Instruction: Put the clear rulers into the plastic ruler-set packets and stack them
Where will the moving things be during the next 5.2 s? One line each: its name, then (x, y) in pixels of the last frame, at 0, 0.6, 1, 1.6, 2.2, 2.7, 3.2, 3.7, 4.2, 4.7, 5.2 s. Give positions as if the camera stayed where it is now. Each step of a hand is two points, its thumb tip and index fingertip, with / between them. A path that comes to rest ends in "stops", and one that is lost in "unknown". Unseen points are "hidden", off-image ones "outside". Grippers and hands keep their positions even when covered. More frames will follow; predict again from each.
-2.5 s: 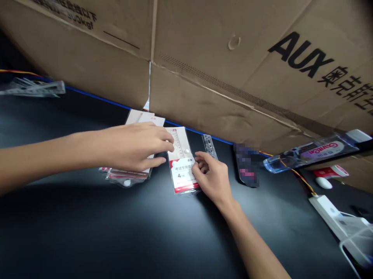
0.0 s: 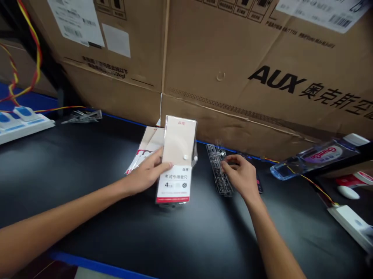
plastic ruler-set packet: (177, 161) (154, 149) (153, 151) stops
bunch of clear rulers: (217, 170) (217, 167) (218, 170) (194, 179) (197, 194) (199, 192) (193, 191) (197, 196) (188, 208) (188, 216) (186, 220)
left hand: (176, 163)/(178, 156) (152, 147)/(149, 131) (155, 149)/(157, 132) (171, 175)/(181, 168) (175, 181)/(177, 175) (174, 177)/(178, 175) (173, 179)/(180, 172) (173, 174)/(177, 171) (175, 181)/(176, 178) (177, 182)/(178, 180) (175, 183)/(182, 181)
right hand: (221, 162)/(225, 161) (215, 169)/(216, 164) (216, 171)/(217, 167) (205, 187)/(202, 191) (200, 196)/(192, 192) (197, 195)/(194, 189) (200, 194)/(192, 198) (194, 191)/(189, 195) (185, 204)/(186, 190) (188, 209)/(183, 194) (190, 209)/(184, 198)

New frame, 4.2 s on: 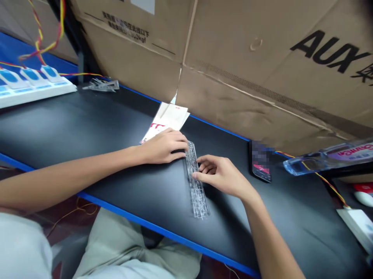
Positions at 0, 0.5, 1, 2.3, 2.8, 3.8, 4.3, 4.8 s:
bunch of clear rulers: (196, 180) (196, 186) (194, 189) (191, 188) (192, 187) (196, 180) (197, 178) (200, 174)
left hand: (186, 155)/(187, 153) (188, 155)/(189, 154) (185, 157)/(192, 156) (187, 165)/(188, 157) (180, 171)/(186, 160) (182, 170)/(178, 161) (182, 169)/(181, 161) (184, 168)/(186, 159)
right hand: (194, 175)/(195, 165) (196, 180)/(192, 168) (198, 180)/(193, 171) (190, 184)/(189, 171) (190, 184)/(188, 171) (212, 150)/(208, 151) (199, 163)/(196, 158) (204, 165)/(201, 154)

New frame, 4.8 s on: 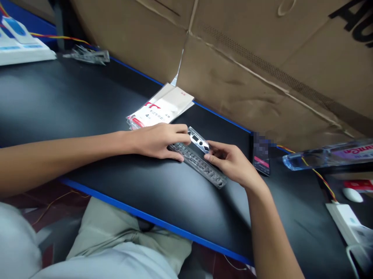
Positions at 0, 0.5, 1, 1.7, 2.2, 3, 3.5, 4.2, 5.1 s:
plastic ruler-set packet: (163, 109) (163, 109) (163, 109) (163, 109) (163, 109) (163, 109) (163, 109) (163, 109) (174, 115)
bunch of clear rulers: (199, 164) (198, 160) (198, 158) (199, 155) (197, 152) (198, 157) (195, 160) (198, 153) (221, 144)
left hand: (182, 157)/(185, 147) (184, 152)/(186, 143) (183, 151)/(188, 144) (184, 148)/(193, 136) (183, 149)/(189, 140) (184, 146)/(188, 142) (185, 149)/(189, 143) (186, 157)/(189, 147) (173, 119)/(169, 120)
right hand: (204, 155)/(201, 144) (203, 168)/(194, 150) (205, 165)/(198, 148) (210, 154)/(205, 151) (203, 164)/(200, 150) (202, 160)/(197, 148) (200, 169)/(196, 147) (206, 161)/(198, 155) (231, 134)/(235, 135)

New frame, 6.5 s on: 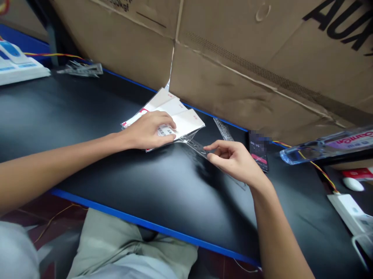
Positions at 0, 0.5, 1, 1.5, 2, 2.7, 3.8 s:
plastic ruler-set packet: (176, 129) (176, 143) (176, 151) (179, 151) (180, 158) (189, 162) (193, 157)
bunch of clear rulers: (227, 136) (227, 136) (227, 136) (227, 136) (227, 136) (231, 150) hidden
clear stencil ruler: (213, 161) (204, 152) (203, 153) (186, 149) hidden hidden hidden
left hand: (175, 136)/(176, 131) (180, 146)/(179, 140) (183, 149)/(182, 143) (183, 146)/(184, 143) (186, 149)/(185, 148) (181, 170)/(193, 160) (166, 129)/(170, 130)
right hand: (209, 157)/(204, 153) (205, 158)/(201, 133) (195, 171)/(191, 141) (179, 176)/(190, 147) (180, 172)/(180, 159) (231, 143)/(232, 137) (219, 136)/(221, 134)

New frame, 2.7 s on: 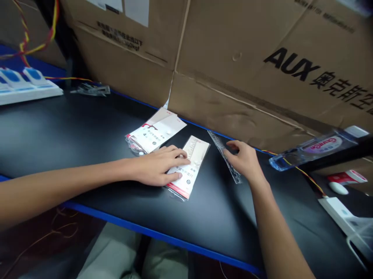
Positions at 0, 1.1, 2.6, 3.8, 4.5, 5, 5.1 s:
plastic ruler-set packet: (160, 133) (163, 134) (167, 137) (181, 155) stops
clear stencil ruler: hidden (210, 140) (194, 158) hidden hidden hidden hidden
left hand: (181, 175)/(192, 166) (166, 139)/(170, 140) (170, 142)/(173, 142) (183, 146)/(187, 149) (180, 154)/(187, 151) (177, 163)/(190, 149) (177, 166)/(189, 156)
right hand: (224, 150)/(225, 145) (213, 142)/(214, 141) (194, 161)/(190, 151) (171, 180)/(174, 160) (186, 166)/(181, 148) (182, 171)/(184, 146) (186, 165)/(190, 147)

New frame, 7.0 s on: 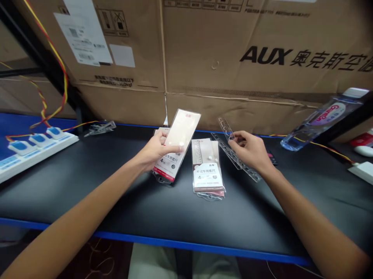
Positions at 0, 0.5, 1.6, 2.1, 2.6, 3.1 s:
plastic ruler-set packet: (177, 145) (175, 141) (175, 147) (186, 161) (182, 161) (179, 161)
clear stencil ruler: (233, 142) (197, 153) (195, 154) (201, 153) (191, 153) (187, 155)
left hand: (185, 150)/(174, 137) (188, 150)/(169, 135) (186, 146)/(177, 141) (197, 157)/(189, 155) (194, 154)/(188, 157) (190, 152)/(188, 154)
right hand: (231, 142)/(229, 138) (203, 168)/(198, 153) (204, 172)/(197, 145) (198, 181)/(213, 182) (194, 185)/(191, 172) (191, 184)/(189, 171)

